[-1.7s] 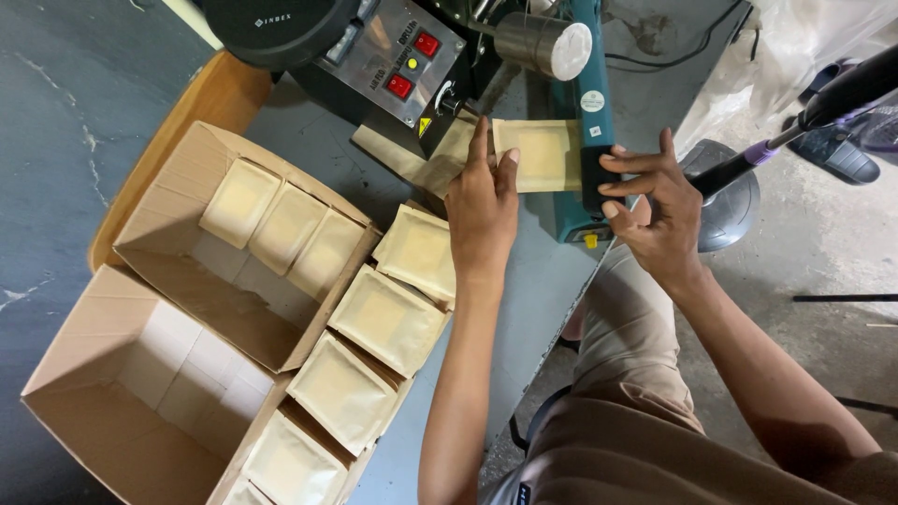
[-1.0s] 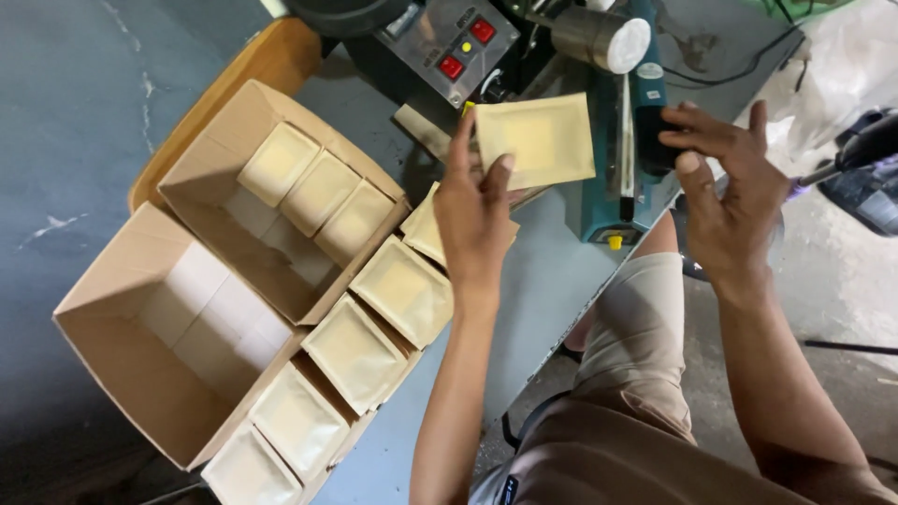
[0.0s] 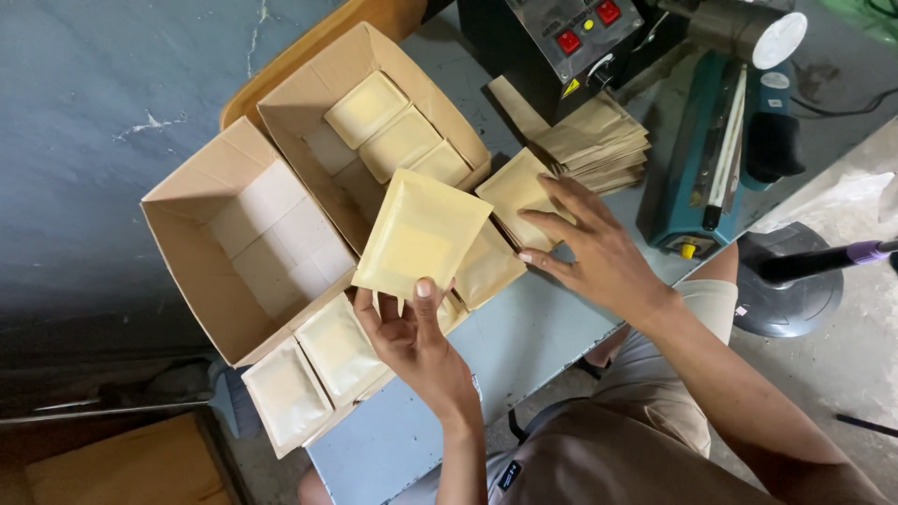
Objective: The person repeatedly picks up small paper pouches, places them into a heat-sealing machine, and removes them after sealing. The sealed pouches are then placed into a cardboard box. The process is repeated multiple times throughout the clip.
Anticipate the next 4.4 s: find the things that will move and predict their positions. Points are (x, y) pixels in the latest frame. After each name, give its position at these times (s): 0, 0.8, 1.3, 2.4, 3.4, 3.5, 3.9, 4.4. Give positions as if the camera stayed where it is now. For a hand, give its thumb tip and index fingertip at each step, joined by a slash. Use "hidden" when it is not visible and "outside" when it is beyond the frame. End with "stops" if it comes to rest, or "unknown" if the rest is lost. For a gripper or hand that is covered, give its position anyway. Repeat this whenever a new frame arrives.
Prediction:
tan paper pouch: (422, 238) (439, 264) (445, 264) (466, 251) (469, 299) (466, 295) (469, 278) (461, 277)
left hand: (420, 285)/(384, 271) (442, 306)/(411, 299) (429, 299)/(416, 282) (399, 235)/(423, 252) (436, 247)/(438, 235) (409, 252)/(436, 240) (428, 255)/(439, 265) (431, 257)/(427, 265)
right hand: (527, 257)/(522, 219) (495, 251)/(481, 218) (408, 206)/(449, 218) (457, 183)/(479, 211) (454, 249)/(445, 253) (456, 246)/(452, 241) (444, 245)/(437, 224) (442, 246)/(428, 202)

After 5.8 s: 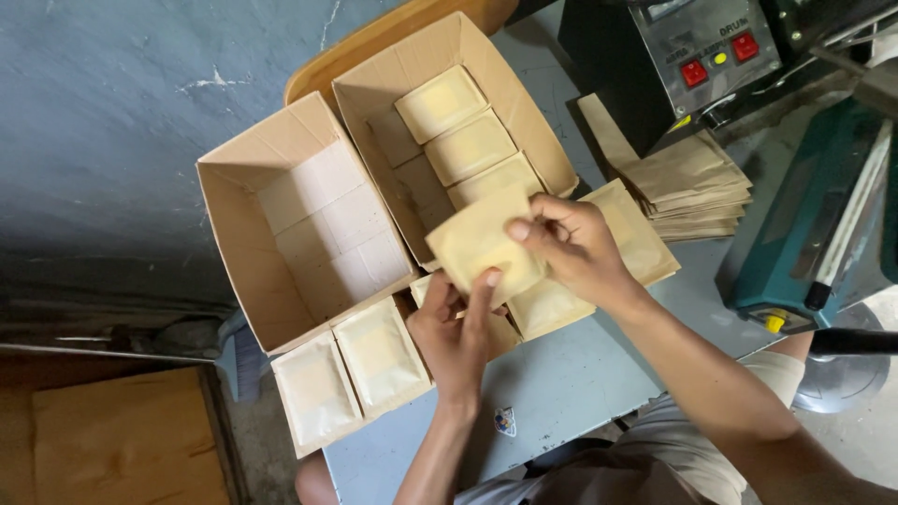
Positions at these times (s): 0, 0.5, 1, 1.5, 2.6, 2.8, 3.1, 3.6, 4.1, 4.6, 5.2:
tan paper pouch: (487, 248) (443, 223) (438, 219) (516, 235) (489, 292) (496, 276) (524, 254) (491, 291) (491, 293) (426, 282) (446, 223)
left hand: (500, 274)/(485, 278) (486, 276)/(448, 247) (435, 275)/(459, 258) (496, 287)/(508, 301) (435, 275)/(460, 303) (456, 278)/(471, 308) (481, 278)/(501, 302) (523, 318)/(517, 334) (465, 279)/(462, 298) (365, 285)/(398, 288) (450, 271)/(411, 240)
right hand: (519, 225)/(525, 241) (498, 253)/(525, 269) (500, 242)/(505, 272) (561, 195)/(558, 230) (474, 288)/(481, 269) (514, 238)/(524, 264) (589, 201)/(548, 237) (500, 289)/(505, 264) (483, 272)/(503, 275) (473, 313)/(509, 313) (499, 257)/(498, 229)

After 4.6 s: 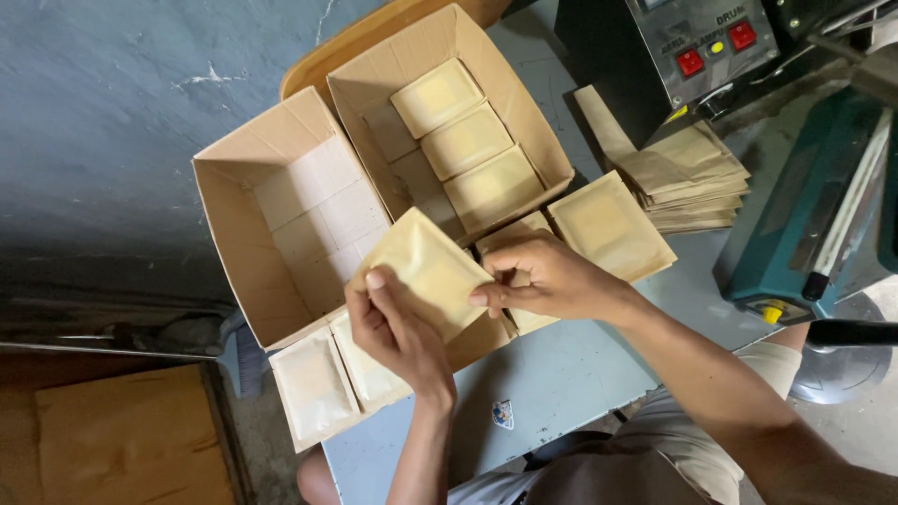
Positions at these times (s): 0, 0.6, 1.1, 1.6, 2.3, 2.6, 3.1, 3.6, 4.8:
tan paper pouch: (424, 276) (443, 217) (463, 218) (529, 178) (530, 263) (525, 264) (525, 269) (536, 268) (536, 268)
left hand: (362, 280)/(396, 283) (448, 265)/(409, 234) (455, 266)/(450, 238) (445, 264)/(454, 265) (471, 312)/(460, 274) (489, 313)/(470, 281) (494, 312)/(472, 280) (497, 311)/(477, 280) (483, 258)/(466, 232)
right hand: (472, 307)/(508, 307) (497, 250)/(496, 222) (509, 218)/(511, 217) (564, 174)/(566, 174) (557, 253)/(551, 217) (553, 250)/(542, 225) (552, 255)/(543, 242) (537, 282)/(529, 266) (510, 182)/(489, 161)

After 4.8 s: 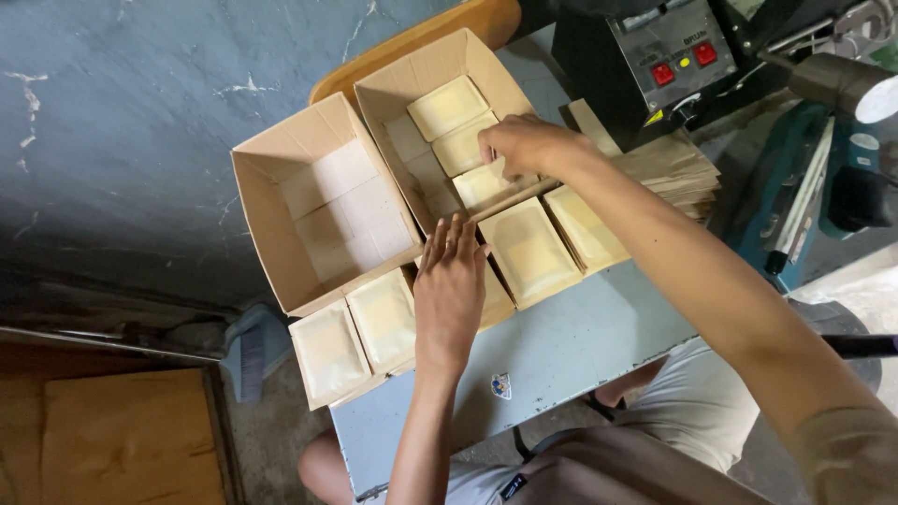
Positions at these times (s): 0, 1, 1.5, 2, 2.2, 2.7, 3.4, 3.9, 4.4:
tan paper pouch: (490, 182) (544, 216) (643, 211) (758, 195) (788, 201) (779, 187) (777, 181) (807, 170) (825, 168)
teal heat sealer lever arm: (863, 151) (863, 151) (863, 151) (863, 151) (863, 151) (846, 163) (815, 185) stops
left hand: (488, 244)/(472, 221) (514, 239)/(501, 226) (584, 222)/(570, 225) (686, 202)/(671, 189) (717, 204)/(700, 176) (718, 195)/(699, 170) (720, 195)/(695, 172) (732, 179)/(718, 154) (740, 190)/(747, 176)
right hand: (512, 186)/(494, 167) (579, 195)/(578, 203) (634, 270)/(631, 288) (897, 293)/(876, 302) outside (834, 224)/(826, 210) (784, 251)/(779, 244) (789, 258)/(784, 248) (782, 263)/(783, 250)

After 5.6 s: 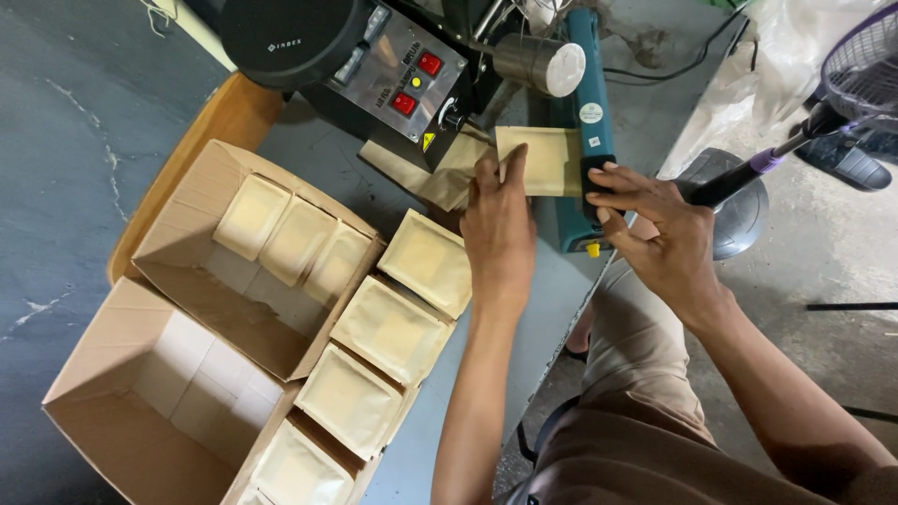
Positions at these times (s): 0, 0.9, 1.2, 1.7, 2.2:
tan paper pouch: (540, 161) (501, 160) (533, 166) stops
teal heat sealer lever arm: (592, 123) (593, 93) (586, 94) (584, 116) (585, 124)
left hand: (515, 207)/(517, 148) (482, 158)/(475, 164) (511, 162)/(503, 158) (516, 156)/(506, 154) (514, 150)/(503, 143)
right hand: (598, 203)/(590, 193) (606, 158)/(604, 141) (600, 162)/(597, 146) (591, 196)/(593, 177) (590, 207)/(592, 192)

